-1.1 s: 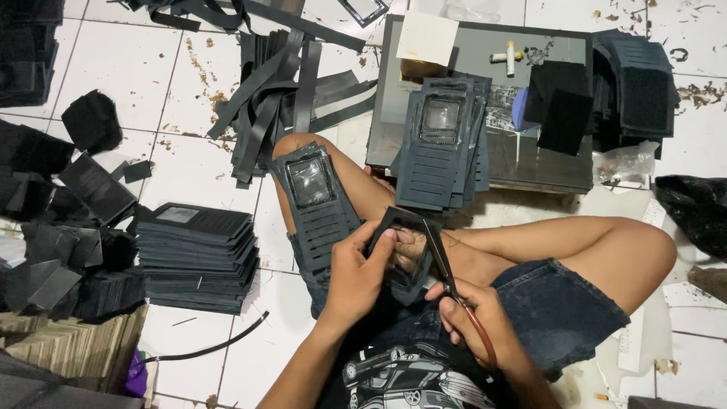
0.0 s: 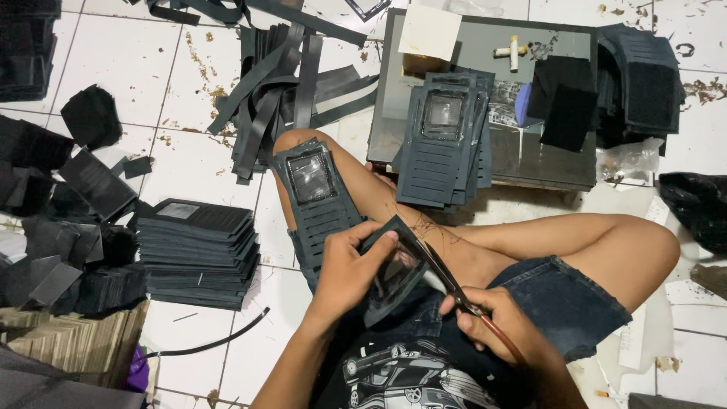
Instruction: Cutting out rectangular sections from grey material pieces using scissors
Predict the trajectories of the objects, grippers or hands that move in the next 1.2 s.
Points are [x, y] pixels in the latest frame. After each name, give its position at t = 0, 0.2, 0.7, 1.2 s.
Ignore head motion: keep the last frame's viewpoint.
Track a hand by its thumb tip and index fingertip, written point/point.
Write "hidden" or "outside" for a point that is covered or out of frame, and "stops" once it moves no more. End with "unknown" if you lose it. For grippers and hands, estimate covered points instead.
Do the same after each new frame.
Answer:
right hand: [460, 319]/[445, 316] [460, 321]/[445, 319] [447, 320]/[445, 319] [443, 318]/[447, 318]

